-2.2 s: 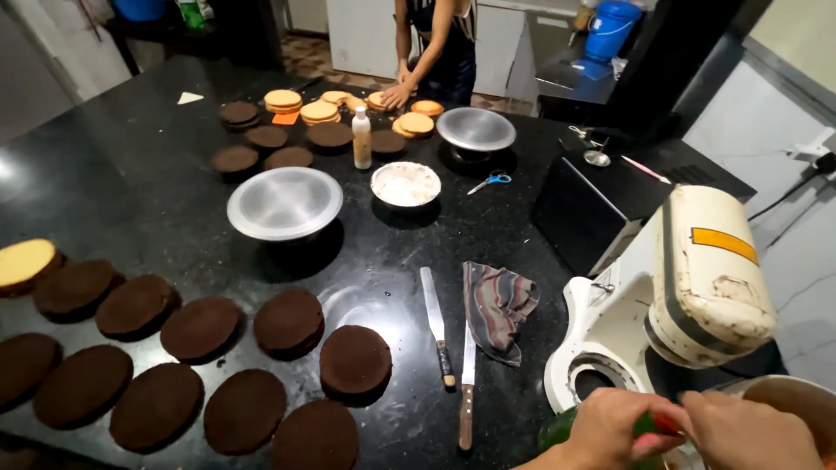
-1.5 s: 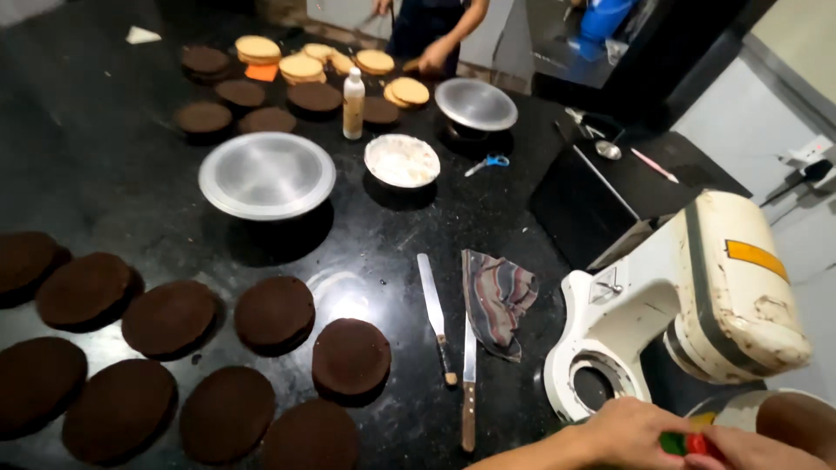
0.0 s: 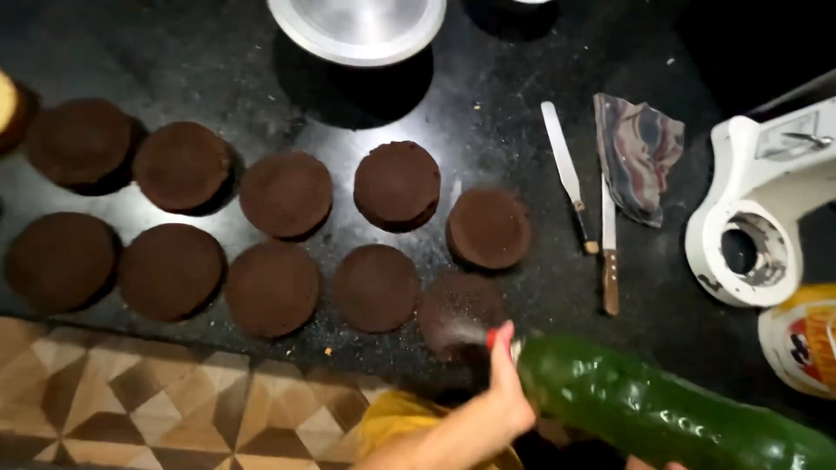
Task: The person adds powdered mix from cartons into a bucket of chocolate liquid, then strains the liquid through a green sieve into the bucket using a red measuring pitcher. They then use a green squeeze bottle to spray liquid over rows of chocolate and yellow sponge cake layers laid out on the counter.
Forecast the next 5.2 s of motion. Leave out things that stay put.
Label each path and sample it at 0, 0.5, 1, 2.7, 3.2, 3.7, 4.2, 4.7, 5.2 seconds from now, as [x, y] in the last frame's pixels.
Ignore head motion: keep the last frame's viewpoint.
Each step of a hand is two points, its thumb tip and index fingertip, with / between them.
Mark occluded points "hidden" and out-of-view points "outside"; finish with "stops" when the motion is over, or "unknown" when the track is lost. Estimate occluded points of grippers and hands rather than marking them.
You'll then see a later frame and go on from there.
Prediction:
green plastic bottle with red cap: [666, 411] [695, 401] [723, 306] [601, 271] [592, 344] [573, 371] [475, 379] [445, 370] [455, 335]
left hand: [512, 319]/[554, 331] [536, 312]/[583, 326] [551, 236]/[606, 241] [462, 205]/[505, 211] [442, 272]/[482, 284] [441, 271]/[476, 287] [329, 305]/[380, 306] [318, 294]/[366, 310] [308, 240]/[349, 254]

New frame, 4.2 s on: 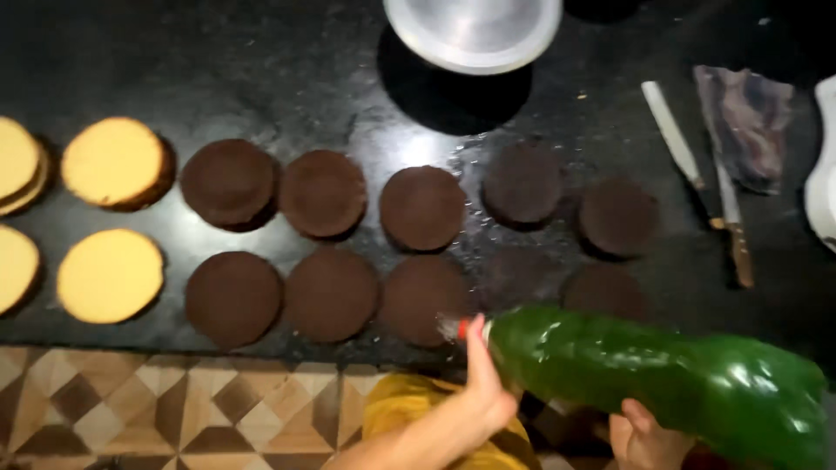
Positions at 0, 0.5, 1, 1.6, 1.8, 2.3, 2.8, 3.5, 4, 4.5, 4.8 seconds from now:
green plastic bottle with red cap: [653, 372] [627, 365] [612, 328] [638, 247] [664, 242] [559, 211] [521, 223] [529, 292] [542, 350] [515, 347] [423, 355]
left hand: [483, 304]/[532, 303] [467, 293]/[513, 306] [454, 242]/[494, 253] [474, 203]/[515, 206] [500, 194]/[538, 195] [393, 198]/[442, 194] [365, 179]/[411, 178] [375, 238]/[422, 243] [390, 272]/[437, 280] [378, 288]/[420, 301] [247, 281]/[314, 283]

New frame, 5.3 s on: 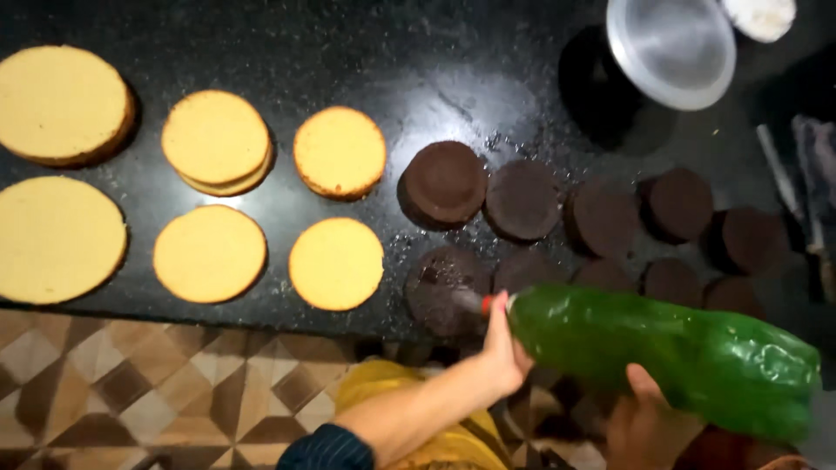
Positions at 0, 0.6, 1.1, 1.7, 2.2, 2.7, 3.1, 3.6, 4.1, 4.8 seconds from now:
green plastic bottle with red cap: [660, 352] [642, 312] [707, 225] [682, 202] [626, 179] [562, 170] [567, 227] [590, 304] [575, 295] [460, 286]
left hand: [501, 295]/[544, 302] [497, 224]/[530, 237] [540, 191]/[581, 188] [523, 183]/[561, 179] [475, 158]/[509, 152] [440, 116]/[476, 125] [426, 163]/[465, 172] [440, 245]/[483, 248] [436, 240]/[467, 251] [330, 228]/[374, 232]
right hand: [638, 368]/[684, 350] [630, 398]/[655, 387] [689, 242]/[711, 223] [663, 215]/[695, 199] [598, 207]/[626, 181] [534, 190]/[565, 168] [530, 289]/[564, 269] [576, 417]/[604, 401] [568, 311]/[585, 302] [440, 299]/[474, 280]

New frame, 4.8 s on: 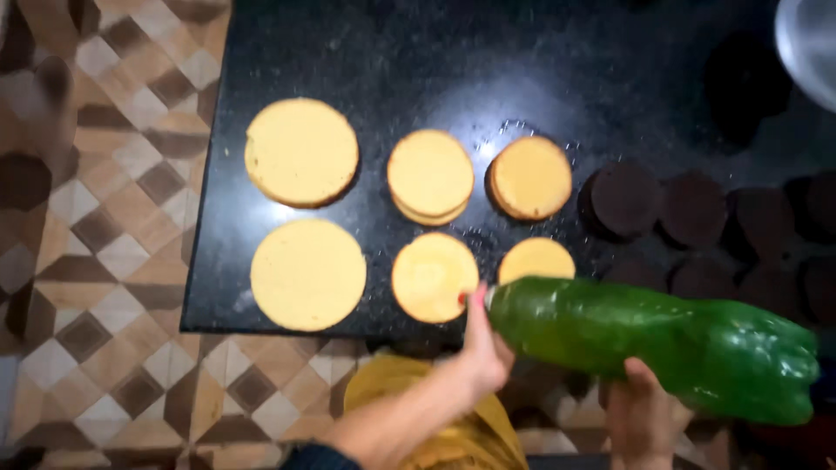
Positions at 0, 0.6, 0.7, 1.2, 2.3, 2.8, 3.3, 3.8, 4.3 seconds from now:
green plastic bottle with red cap: [650, 342] [597, 293] [599, 289] [608, 209] [559, 169] [564, 177] [584, 171] [565, 206] [542, 242]
left hand: [485, 284]/[528, 283] [461, 261]/[500, 266] [457, 237]/[495, 240] [464, 209]/[504, 196] [418, 174]/[456, 161] [437, 180]/[471, 172] [460, 177]/[493, 179] [430, 238]/[463, 226] [412, 251]/[448, 235]
right hand: [630, 358]/[664, 335] [590, 308]/[635, 289] [591, 305]/[632, 287] [583, 225]/[616, 189] [533, 199]/[558, 166] [540, 194]/[576, 161] [553, 180]/[587, 154] [577, 231]/[578, 214] [526, 268]/[553, 231]

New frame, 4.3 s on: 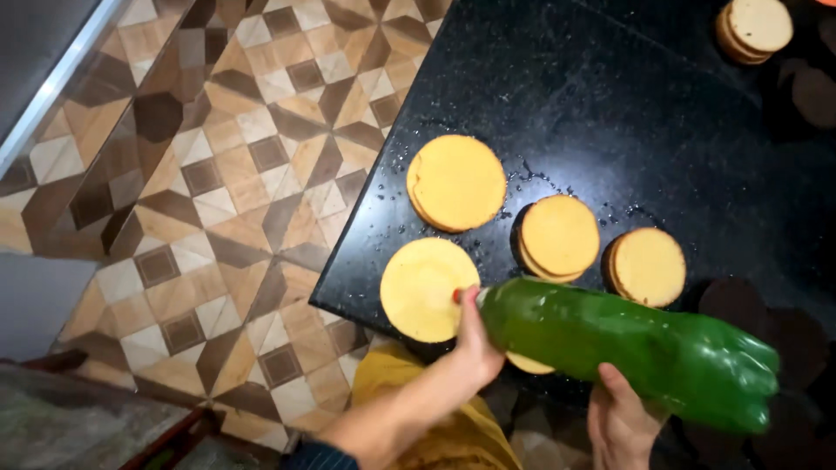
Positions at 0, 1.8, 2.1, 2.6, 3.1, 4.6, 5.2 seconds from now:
green plastic bottle with red cap: [627, 346] hidden [805, 318] [702, 421] [651, 417] [643, 419] [759, 298]
right hand: [604, 367]/[649, 343] outside outside [702, 460]/[716, 442] [643, 445]/[689, 418] [649, 447]/[688, 428] outside

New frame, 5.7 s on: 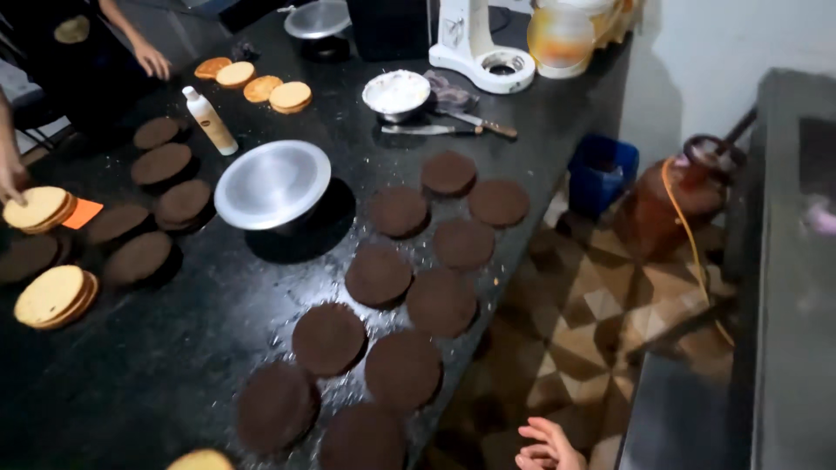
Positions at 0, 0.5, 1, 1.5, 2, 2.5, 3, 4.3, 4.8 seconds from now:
bowl of white cream: [396, 94] [396, 94] [396, 94] [387, 93] [409, 94] [406, 103] [414, 97] [355, 123] [351, 119]
palette knife with dark handle: [431, 129] [431, 129] [416, 118] [478, 136] [446, 71] [445, 108] [442, 70] [437, 124] [453, 159]
right hand: [519, 455]/[532, 420] [518, 224]/[517, 210] [435, 135]/[425, 128] [494, 138]/[491, 141] [443, 85]/[432, 88] [451, 107]/[435, 113] [441, 88]/[432, 92] [451, 124]/[445, 130] [463, 160]/[465, 168]

